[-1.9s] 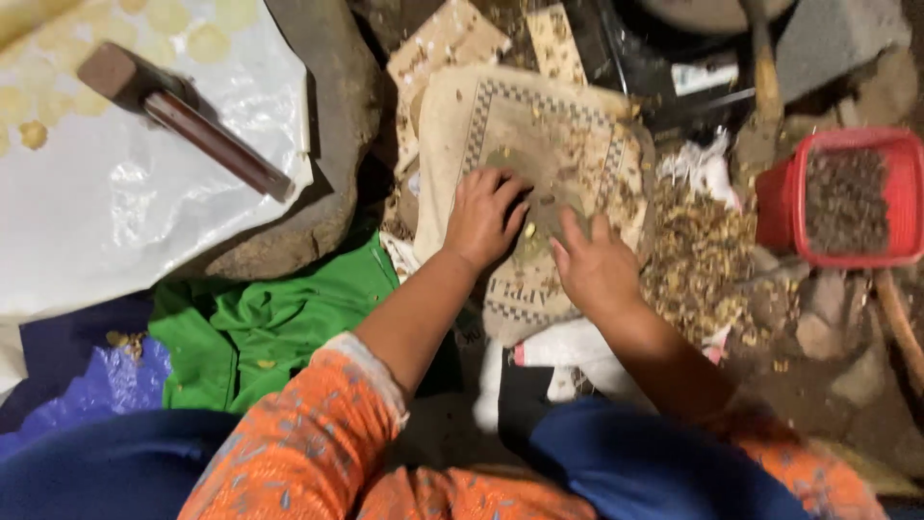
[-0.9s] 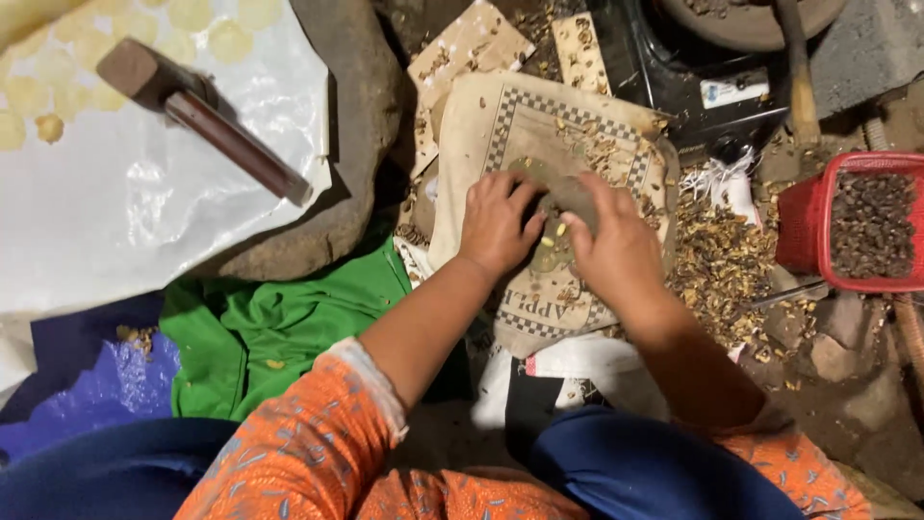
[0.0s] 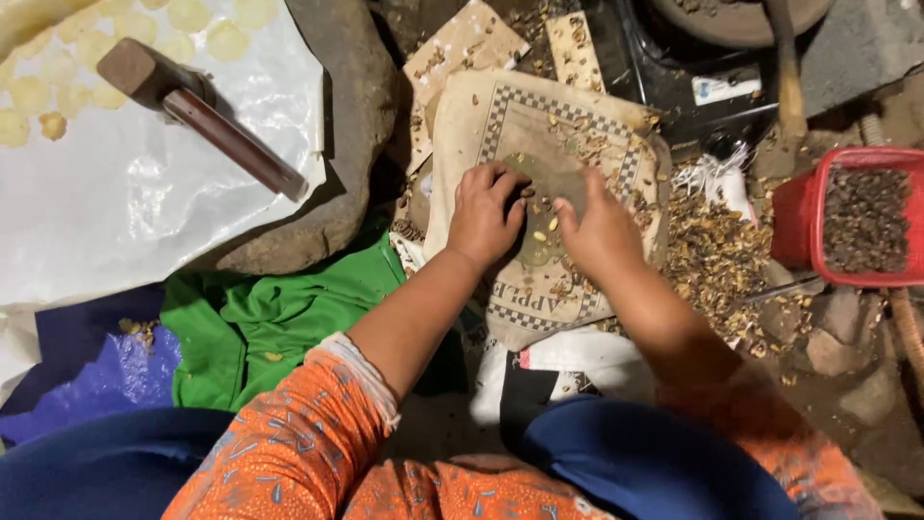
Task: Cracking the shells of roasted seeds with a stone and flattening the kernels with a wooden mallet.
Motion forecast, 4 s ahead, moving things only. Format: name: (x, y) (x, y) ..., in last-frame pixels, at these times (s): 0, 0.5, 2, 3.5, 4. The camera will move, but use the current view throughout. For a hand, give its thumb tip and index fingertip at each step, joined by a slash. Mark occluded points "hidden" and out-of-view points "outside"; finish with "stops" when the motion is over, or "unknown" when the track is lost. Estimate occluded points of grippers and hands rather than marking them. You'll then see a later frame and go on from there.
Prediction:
round grey stone: (569, 192) (567, 201) (551, 177) (561, 182) (549, 183)
left hand: (521, 205)/(523, 181) (534, 202)/(532, 187) (508, 199)/(512, 181) (523, 202)/(520, 187) (502, 195)/(505, 177)
right hand: (560, 196)/(586, 162) (559, 217)/(570, 180) (540, 195)/(551, 154) (551, 201)/(567, 161) (533, 197)/(552, 162)

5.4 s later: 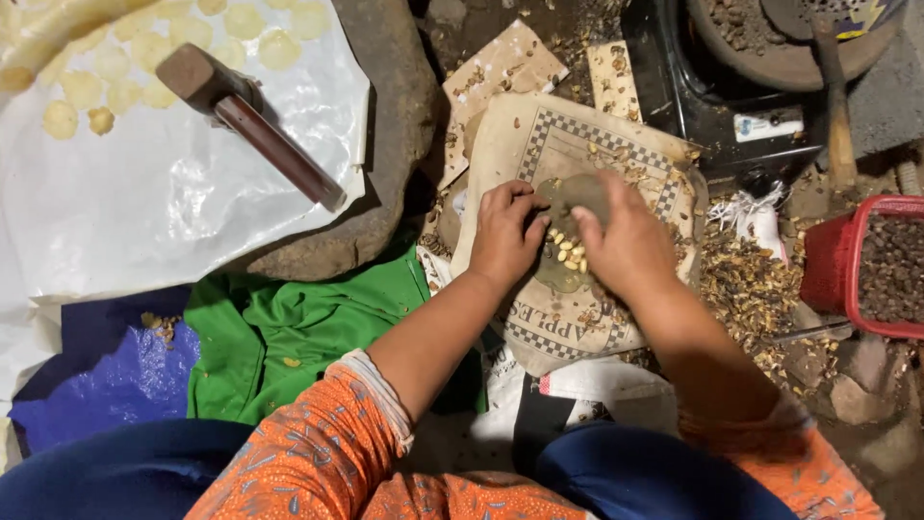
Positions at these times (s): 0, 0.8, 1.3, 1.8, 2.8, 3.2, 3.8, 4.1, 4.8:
round grey stone: (580, 198) (639, 209) stops
slotted metal ladle with wooden handle: (830, 61) (830, 61) outside (783, 45) (908, 5) (871, 52) (896, 117) stops
left hand: (544, 220)/(543, 205) (539, 216)/(544, 196) (559, 225)/(557, 190) (672, 438)/(671, 438) (582, 437)/(596, 427) (537, 274)/(532, 272) (564, 241)/(575, 224) (571, 254)/(563, 252) (578, 237)/(576, 261)
right hand: (576, 215)/(594, 174) (823, 127)/(892, 93) outside (793, 121)/(785, 107) (869, 152)/(899, 119) (812, 149)/(831, 121) (598, 264)/(597, 252) (630, 255)/(625, 248) (812, 251)/(817, 243)

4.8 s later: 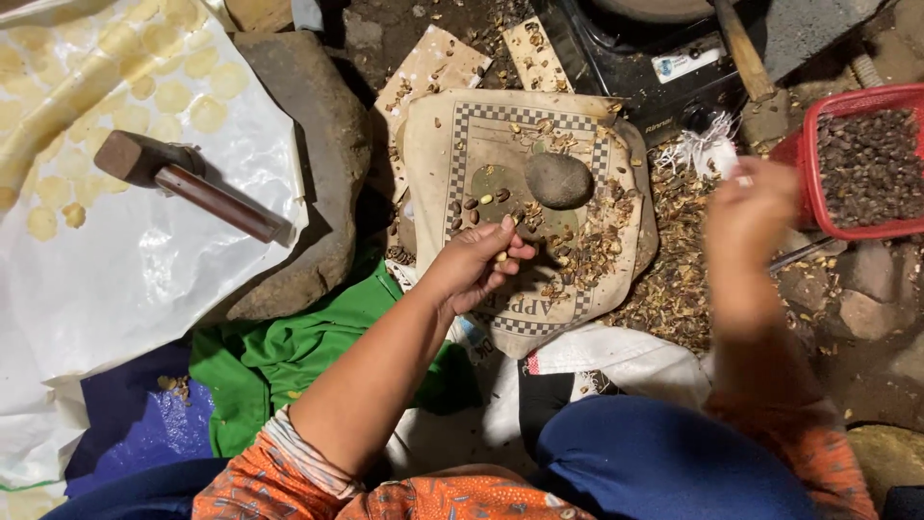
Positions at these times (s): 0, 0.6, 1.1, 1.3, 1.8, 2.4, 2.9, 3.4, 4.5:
handful of pale yellow kernels: (502, 254) (497, 219) (463, 239) hidden hidden hidden (440, 260) (422, 254) (101, 123)
left hand: (506, 220)/(512, 243) (484, 210)/(502, 198) (467, 204)/(479, 226) (496, 220)/(500, 213) (520, 223)/(520, 211) (480, 238)/(483, 249) (451, 217)/(450, 249) (428, 222)/(445, 215) (52, 76)/(99, 76)
right hand: (741, 177)/(743, 168) (808, 187)/(817, 193) (526, 255)/(520, 240) (524, 248)/(528, 238) (559, 220)/(570, 240) (510, 239)/(518, 232) (505, 225)/(507, 222) (501, 225)/(503, 220) (269, 248)/(275, 225)

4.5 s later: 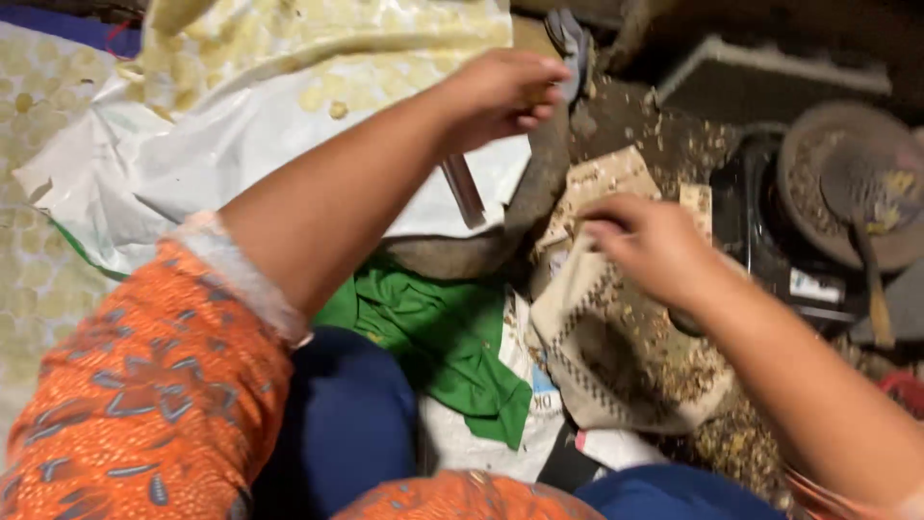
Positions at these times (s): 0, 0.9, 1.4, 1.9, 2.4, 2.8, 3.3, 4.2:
wooden mallet: (456, 173) (570, 77) (533, 83) (589, 35) (526, 96) (554, 34) (520, 83) (486, 108)
handful of pale yellow kernels: (536, 98) (500, 114) (469, 121) (496, 109) (486, 116) (479, 121) (467, 130) hidden
left hand: (554, 66)/(567, 79) (504, 112)/(500, 111) (471, 124)/(469, 117) (497, 116)/(490, 110) (457, 129)/(456, 124) (481, 128)/(473, 119) (466, 129)/(469, 108) (422, 131)/(422, 125)
right hand: (592, 229)/(589, 217) (562, 101)/(571, 101) (524, 101)/(541, 114) (556, 68)/(570, 86) (516, 118)/(533, 120) (540, 65)/(549, 76) (517, 105)/(524, 112) (480, 134)/(504, 134)

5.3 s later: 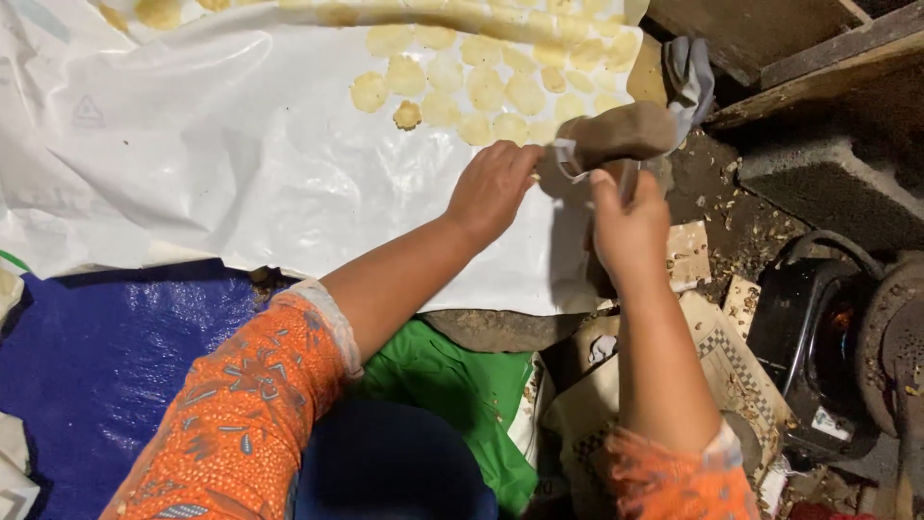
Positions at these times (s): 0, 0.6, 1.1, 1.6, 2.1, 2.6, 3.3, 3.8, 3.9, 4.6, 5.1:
wooden mallet: (616, 150) (583, 162) (581, 153) (679, 116) (546, 169) (618, 157) (546, 138) (640, 93) (663, 95) (498, 152) (507, 173)
slotted metal ladle with wooden handle: (910, 378) (910, 378) (910, 378) (910, 378) (910, 378) (910, 378) (910, 378) (910, 378) (910, 378) (910, 378) outside
left hand: (528, 180)/(539, 160) (503, 193)/(501, 174) (466, 201)/(477, 183) (515, 176)/(507, 165) (450, 213)/(463, 196) (490, 175)/(500, 142) (430, 208)/(445, 191) (475, 166)/(482, 123) (470, 170)/(477, 123) (428, 163)/(434, 141) (441, 170)/(432, 141)
right hand: (599, 175)/(610, 180) (567, 179)/(586, 182) (564, 173)/(593, 179) (642, 146)/(655, 152) (538, 195)/(565, 193) (577, 187)/(602, 174) (530, 163)/(563, 160) (576, 135)/(592, 140) (595, 146)/(600, 136) (482, 176)/(527, 162) (905, 445)/outside

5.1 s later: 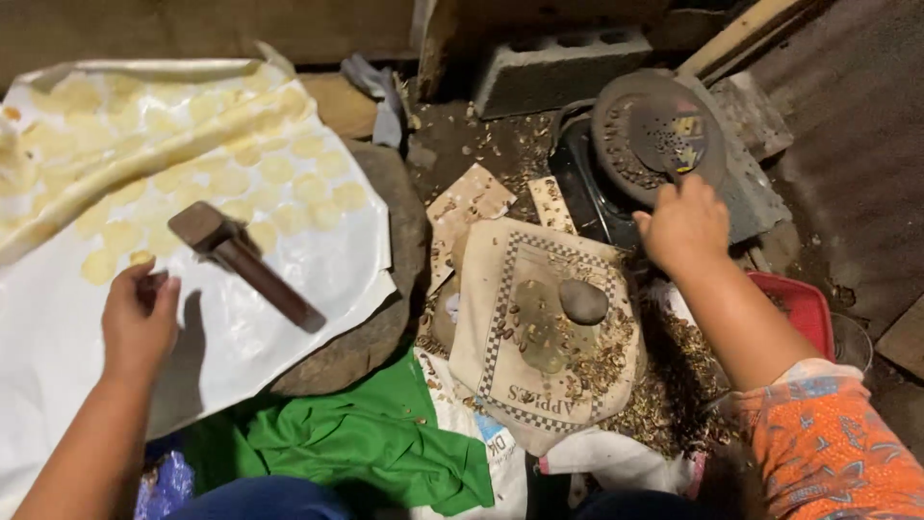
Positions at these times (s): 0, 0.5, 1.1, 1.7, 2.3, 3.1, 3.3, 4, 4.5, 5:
round grey stone: (582, 300) (582, 300) (582, 300) (582, 300) (582, 300) (602, 303) (606, 327) (589, 338) (566, 328) (577, 332)
slotted metal ladle with wooden handle: (674, 173) (727, 165) (680, 194) (725, 178) (734, 239) stops
left hand: (178, 282)/(158, 267) (410, 482)/(412, 403) (415, 492)/(426, 420) (428, 492)/(439, 419) (497, 370)/(518, 312) (557, 336)/(561, 326) (581, 340)/(573, 328) (554, 337)/(560, 324) (549, 332)/(549, 315) (559, 329)/(555, 321)
right hand: (636, 220)/(667, 199) (713, 224)/(720, 210) (675, 231)/(672, 221) (710, 252)/(717, 228) (580, 322)/(556, 289) (601, 319)/(600, 292) (613, 334)/(625, 305) (593, 350)/(604, 324) (574, 345)/(574, 312) (586, 349)/(586, 316)

